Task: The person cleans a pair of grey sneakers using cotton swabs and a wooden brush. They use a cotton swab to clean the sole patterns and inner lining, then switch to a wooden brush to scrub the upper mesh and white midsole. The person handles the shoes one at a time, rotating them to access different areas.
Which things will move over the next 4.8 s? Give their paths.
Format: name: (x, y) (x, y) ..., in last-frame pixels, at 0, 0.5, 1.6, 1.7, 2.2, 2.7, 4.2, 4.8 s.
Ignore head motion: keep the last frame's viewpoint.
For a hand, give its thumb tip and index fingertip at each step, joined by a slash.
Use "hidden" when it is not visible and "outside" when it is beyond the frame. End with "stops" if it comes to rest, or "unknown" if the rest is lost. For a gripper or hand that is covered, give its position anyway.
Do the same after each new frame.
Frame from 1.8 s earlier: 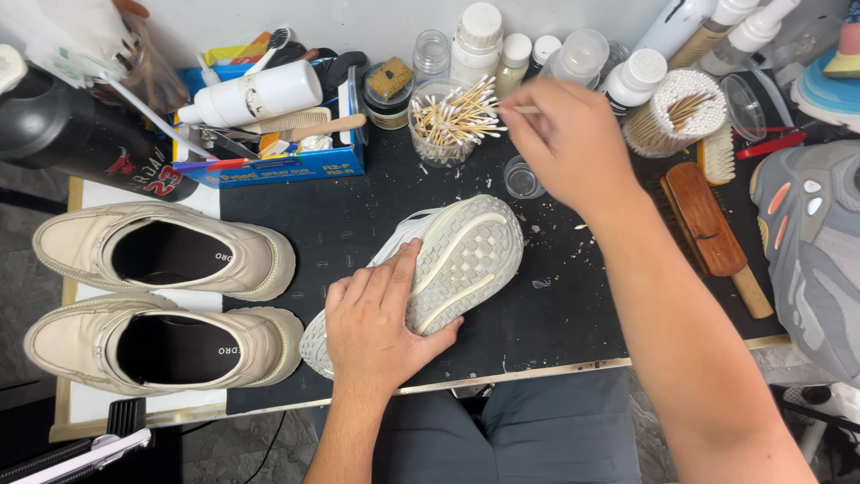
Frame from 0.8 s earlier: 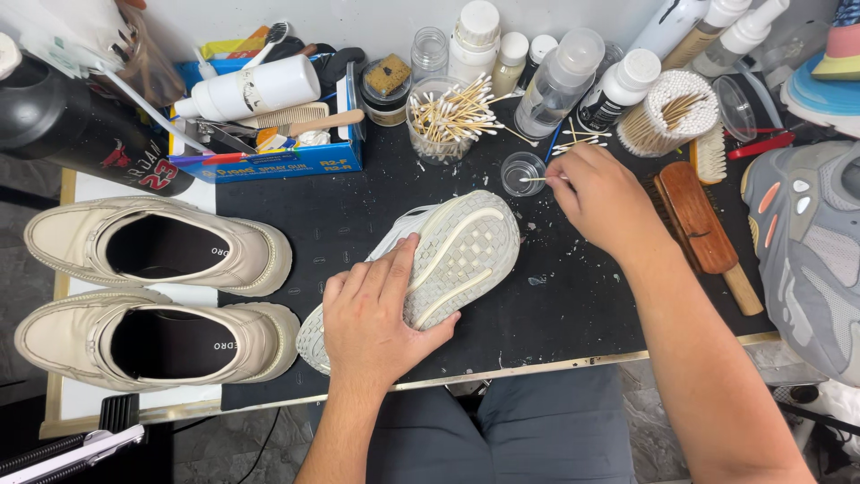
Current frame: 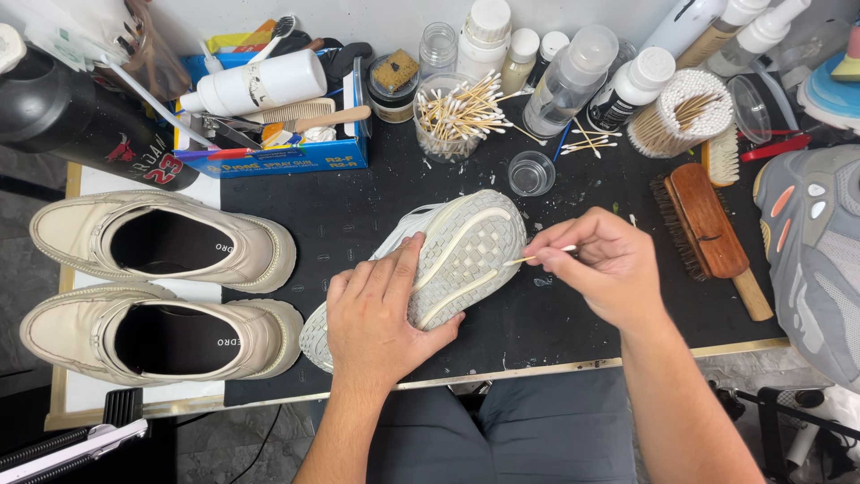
wooden cotton swab: (540, 255) (535, 241) (528, 250) (521, 257) (557, 173) (556, 222) (531, 251) (531, 248)
right hand: (549, 254)/(562, 248) (532, 243)/(536, 233) (516, 255)/(520, 248) (515, 260)/(520, 253) (550, 170)/(559, 168) (553, 224)/(558, 214) (519, 248)/(527, 246) (516, 249)/(526, 246)

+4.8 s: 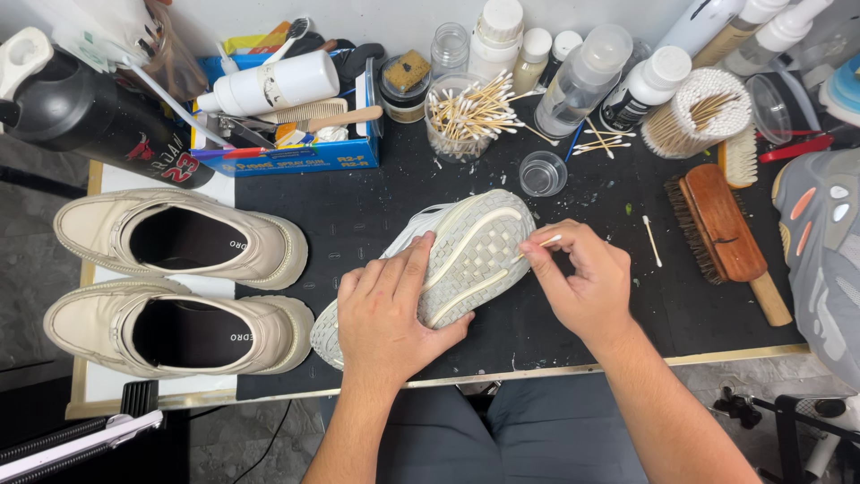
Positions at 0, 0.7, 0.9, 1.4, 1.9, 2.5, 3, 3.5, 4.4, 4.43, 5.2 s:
wooden cotton swab: (540, 246) (550, 254) (545, 268) (532, 271) (534, 267) (529, 262) (529, 262) (526, 264) (523, 287) stops
right hand: (525, 247)/(535, 244) (545, 254)/(553, 251) (539, 269)/(548, 266) (524, 273)/(535, 271) (525, 266)/(536, 265) (523, 263)/(532, 262) (522, 263)/(530, 262) (518, 262)/(527, 261) (511, 280)/(533, 290) (511, 280)/(532, 291) (512, 280)/(524, 290)

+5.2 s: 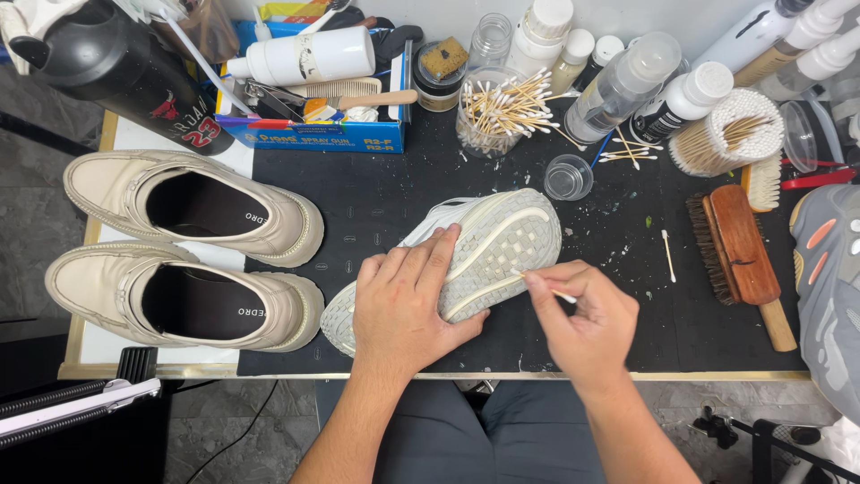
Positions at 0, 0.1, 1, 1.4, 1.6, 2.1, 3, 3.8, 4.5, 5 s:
wooden cotton swab: (544, 286) (537, 288) (536, 289) (540, 289) (535, 285) (537, 286) (537, 291) (569, 282) (544, 298) (544, 297)
right hand: (531, 280)/(542, 291) (530, 279)/(543, 293) (523, 283)/(543, 292) (525, 283)/(544, 293) (526, 280)/(543, 292) (527, 281)/(548, 294) (524, 282)/(545, 294) (558, 277)/(578, 286) (528, 289)/(550, 297) (528, 287)/(547, 295)

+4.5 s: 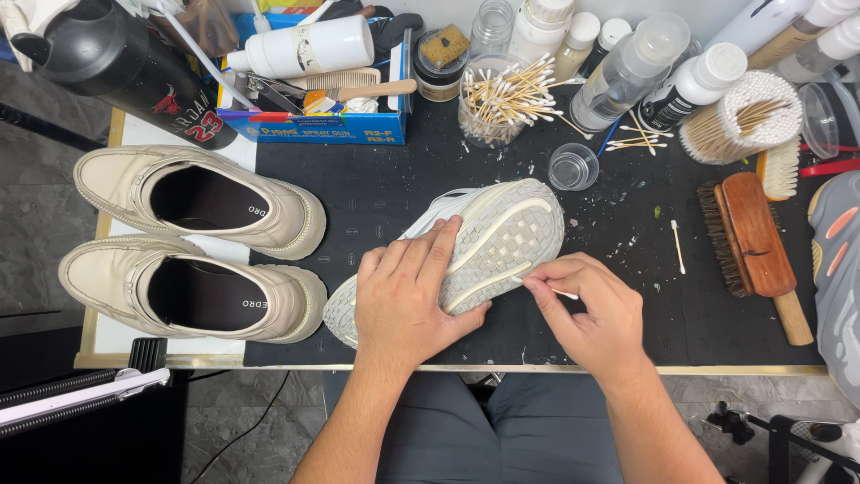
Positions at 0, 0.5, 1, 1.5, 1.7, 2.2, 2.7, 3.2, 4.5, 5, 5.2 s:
wooden cotton swab: (546, 288) (545, 286) (546, 284) (572, 271) (575, 269) (589, 261) (594, 238) (594, 230) (600, 237) (555, 208) (529, 225)
left hand: (483, 310)/(454, 215) (482, 309)/(453, 216) (481, 311)/(454, 216) (481, 306)/(454, 215) (481, 306)/(454, 215) (481, 304)/(452, 215) (483, 303)/(451, 215) (492, 307)/(448, 215) (405, 319)/(357, 273) stops
right hand: (530, 279)/(552, 287) (530, 277)/(549, 284) (529, 276)/(547, 282) (557, 268)/(574, 272) (562, 266)/(576, 271) (578, 259)/(597, 261) (593, 233)/(602, 230) (593, 226)/(598, 221) (597, 235)/(620, 227) (552, 210)/(570, 202) (524, 229)/(537, 220)

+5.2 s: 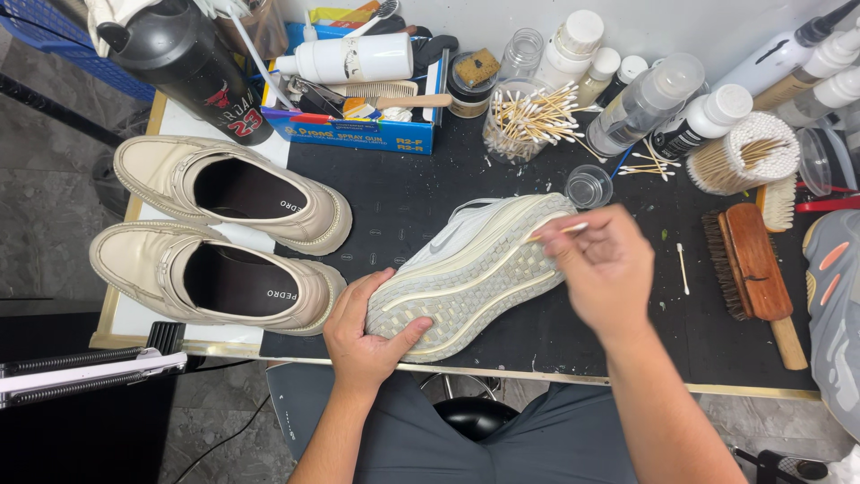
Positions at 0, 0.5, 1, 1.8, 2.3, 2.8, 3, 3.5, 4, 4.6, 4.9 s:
light grey sneaker: (473, 273) (473, 274) (474, 272) (498, 288) (505, 289) (493, 275) (463, 273) (480, 286) (478, 284) (506, 289) (510, 287)
wooden cotton swab: (556, 233) (504, 286) (447, 301) (559, 318) (498, 366) (609, 307) (650, 292) (614, 286) (607, 291) (661, 281) (661, 278)
left hand: (432, 320)/(388, 273) (433, 322)/(388, 274) (393, 327)/(378, 279) (458, 353)/(419, 302) (472, 367)/(433, 310) (429, 322)/(401, 271) (398, 314)/(372, 262) (511, 380)/(472, 320) (521, 373)/(490, 319) (371, 300)/(378, 249) (387, 292)/(392, 241)
right hand: (551, 236)/(564, 229) (500, 286)/(510, 287) (450, 305)/(454, 306) (562, 322)/(575, 319) (489, 363)/(513, 361) (609, 305)/(636, 306) (656, 281)/(666, 290) (616, 279)/(616, 278) (608, 283)/(604, 278) (678, 302)/(636, 269) (651, 298)/(641, 291)

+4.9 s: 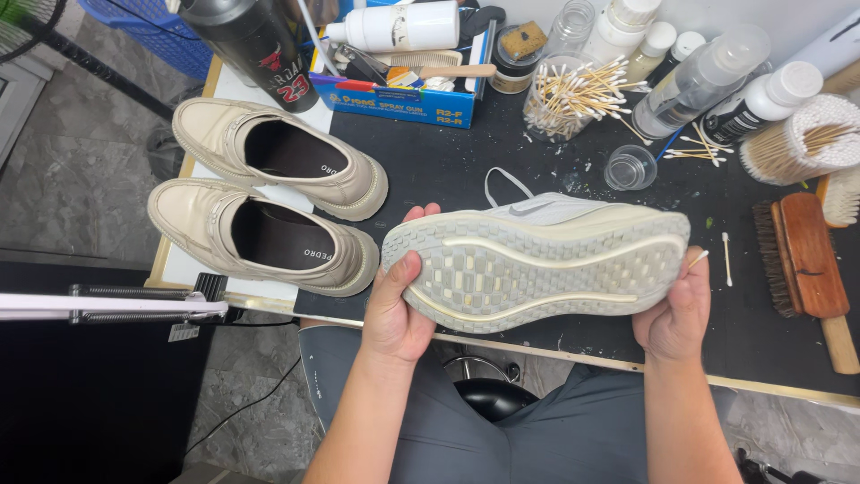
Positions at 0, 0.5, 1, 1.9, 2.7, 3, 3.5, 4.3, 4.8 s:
light grey sneaker: (535, 262) (528, 269) (525, 258) (521, 255) (527, 248) (535, 245) (532, 247) (515, 253) (512, 258)
wooden cotton swab: (693, 263) (695, 256) (688, 257) (678, 265) (709, 334) (718, 337) (709, 315) (683, 293) (682, 290)
left hand: (414, 254)/(421, 209) (436, 274)/(425, 217) (439, 281)/(425, 209) (601, 283)/(616, 234) (618, 313)/(634, 258) (618, 313)/(637, 258) (608, 293)/(621, 268) (620, 310)/(618, 277) (625, 312)/(619, 283)
right hand: (680, 282)/(671, 278) (659, 280)/(676, 271) (655, 283)/(664, 264) (635, 291)/(655, 268) (623, 301)/(684, 325) (620, 302)/(687, 324) (606, 305)/(679, 317) (639, 310)/(670, 310) (650, 308)/(674, 308)

